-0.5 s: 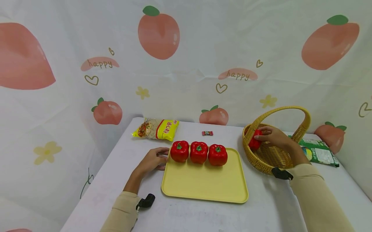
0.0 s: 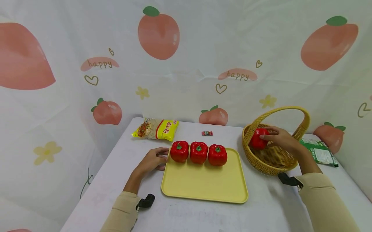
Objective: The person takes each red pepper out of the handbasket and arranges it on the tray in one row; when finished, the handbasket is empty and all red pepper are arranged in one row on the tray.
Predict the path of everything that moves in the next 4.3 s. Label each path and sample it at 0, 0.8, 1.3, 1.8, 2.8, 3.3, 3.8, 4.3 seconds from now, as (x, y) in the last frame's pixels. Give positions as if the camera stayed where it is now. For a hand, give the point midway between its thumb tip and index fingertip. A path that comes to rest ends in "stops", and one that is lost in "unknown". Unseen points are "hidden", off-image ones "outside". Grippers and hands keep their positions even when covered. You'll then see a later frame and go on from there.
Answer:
red bell pepper: (259, 139) (269, 145) (263, 147) (249, 151) (238, 154) stops
right hand: (261, 133) (274, 140) (266, 143) (252, 149) (240, 154) stops

